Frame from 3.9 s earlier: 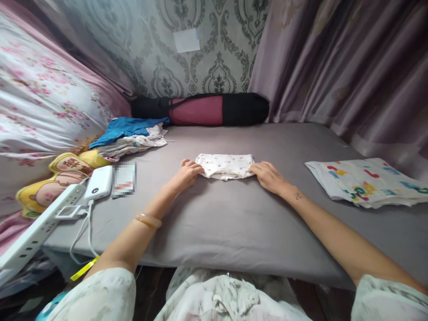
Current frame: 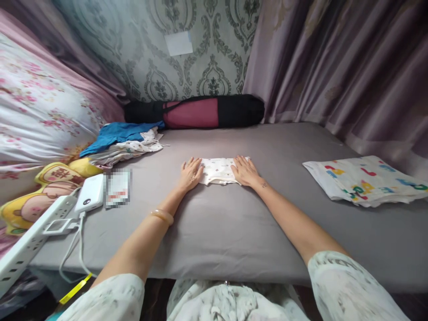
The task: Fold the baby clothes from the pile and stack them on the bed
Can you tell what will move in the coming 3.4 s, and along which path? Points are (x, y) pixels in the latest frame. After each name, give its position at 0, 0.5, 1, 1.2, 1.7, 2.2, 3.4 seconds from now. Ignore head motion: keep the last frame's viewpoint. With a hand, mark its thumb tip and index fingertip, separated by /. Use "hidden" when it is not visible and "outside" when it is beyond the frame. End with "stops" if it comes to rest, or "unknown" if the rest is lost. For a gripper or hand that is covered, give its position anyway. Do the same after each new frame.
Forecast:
left hand: (202, 167)/(202, 160) (200, 166)/(201, 160) (197, 166)/(199, 159) (194, 165)/(197, 158) (190, 164)/(193, 156) (192, 163)/(195, 157) (216, 167)/(209, 158)
right hand: (232, 167)/(234, 159) (219, 165)/(221, 156) (213, 165)/(215, 156) (210, 167)/(211, 159) (203, 167)/(207, 159) (197, 166)/(198, 158) (231, 163)/(236, 156)

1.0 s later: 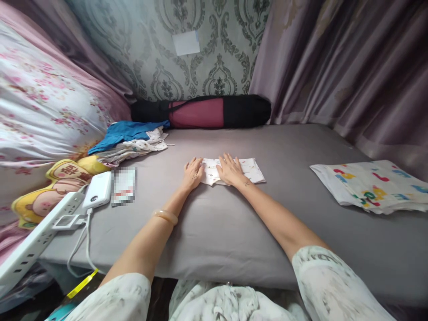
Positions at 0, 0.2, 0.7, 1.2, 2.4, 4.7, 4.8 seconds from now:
white patterned baby garment: (226, 170) (226, 170) (226, 170) (226, 170) (226, 170) (301, 170) (340, 172)
left hand: (202, 167)/(204, 160) (199, 166)/(202, 159) (195, 165)/(199, 156) (197, 164)/(200, 157) (221, 168)/(214, 159) unknown
right hand: (218, 166)/(220, 157) (215, 167)/(216, 160) (208, 168)/(211, 160) (202, 166)/(203, 159) (237, 165)/(241, 158) (346, 169)/(340, 166) (378, 167)/(372, 165)

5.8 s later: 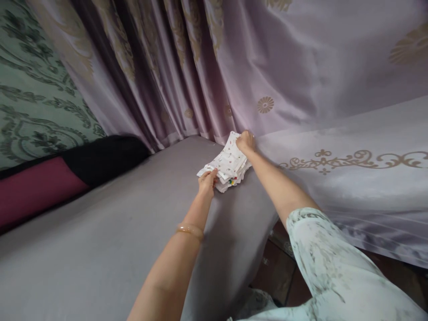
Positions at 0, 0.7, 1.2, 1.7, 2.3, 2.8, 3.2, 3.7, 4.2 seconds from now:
white patterned baby garment: (226, 161) (225, 165) (225, 165) (187, 192) stops
left hand: (219, 167)/(214, 174) (215, 180)/(210, 181) (214, 183)/(210, 182) (212, 186)/(209, 184) (179, 209)/(177, 208) (133, 235)/(134, 238) (112, 247)/(116, 244) outside unknown
right hand: (241, 139)/(241, 137) (234, 154)/(238, 144) (233, 154)/(238, 153) (212, 167)/(215, 161) (206, 176)/(207, 166) (206, 178)/(205, 167) (155, 205)/(151, 197) (126, 229)/(127, 221) (124, 230)/(126, 220)

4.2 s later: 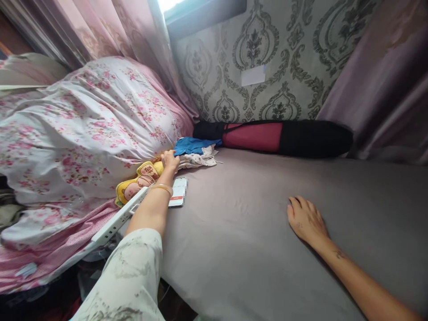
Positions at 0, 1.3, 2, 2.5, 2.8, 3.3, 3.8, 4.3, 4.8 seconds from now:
blue Pepsi T-shirt: (192, 145) (218, 159) (247, 186) (267, 197) (282, 208) (277, 210) (281, 207) (278, 206) (288, 213)
left hand: (178, 157)/(176, 153) (238, 147)/(238, 149) (308, 197)/(305, 198) (298, 214)/(308, 198) (319, 212)/(319, 208) (329, 214)/(322, 217) (275, 195)/(269, 196) (260, 214)/(259, 210) (259, 205)/(255, 202)
right hand: (291, 206)/(290, 199) (290, 207)/(289, 199) (293, 203)/(286, 191) (353, 219)/(332, 206) (388, 238)/(367, 236) (339, 223)/(324, 213) (322, 195)/(325, 207) (323, 195)/(330, 209) (333, 217)/(328, 214)

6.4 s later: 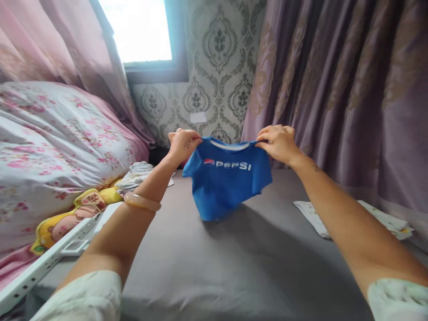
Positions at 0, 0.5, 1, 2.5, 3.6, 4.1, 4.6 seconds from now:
blue Pepsi T-shirt: (226, 180) (227, 170) (233, 175) (230, 232) (226, 213) stops
left hand: (201, 140)/(200, 142) (204, 133)/(204, 136) (202, 131)/(205, 132) (205, 185)/(206, 185) (208, 182)/(209, 182) (211, 181)/(210, 182) (203, 182)/(198, 187)
right hand: (255, 139)/(255, 142) (257, 136)/(256, 137) (256, 133)/(254, 134) (245, 184)/(246, 185) (238, 183)/(239, 185) (234, 182)/(234, 183) (248, 181)/(252, 189)

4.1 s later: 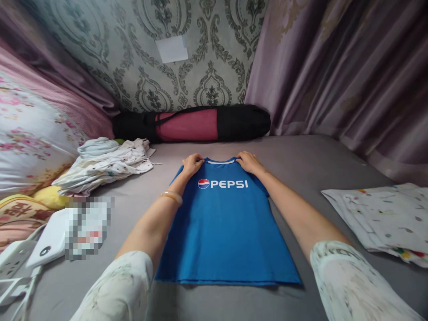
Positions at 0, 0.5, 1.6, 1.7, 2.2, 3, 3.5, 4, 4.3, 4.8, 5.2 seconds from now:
left hand: (204, 161)/(203, 161) (192, 165)/(185, 171) (172, 172)/(170, 173) (169, 171)/(170, 171) (170, 174)/(167, 173) (211, 171)/(206, 162) (199, 235)/(200, 210) (165, 282)/(160, 255) (163, 287)/(162, 254) (161, 276)/(167, 254) (159, 268)/(166, 246)
right hand: (236, 160)/(236, 160) (257, 158)/(262, 169) (272, 169)/(271, 168) (273, 168)/(273, 167) (276, 171)/(277, 171) (232, 171)/(234, 162) (246, 215)/(241, 198) (290, 282)/(275, 252) (296, 279)/(278, 256) (290, 265)/(281, 258) (292, 263)/(285, 261)

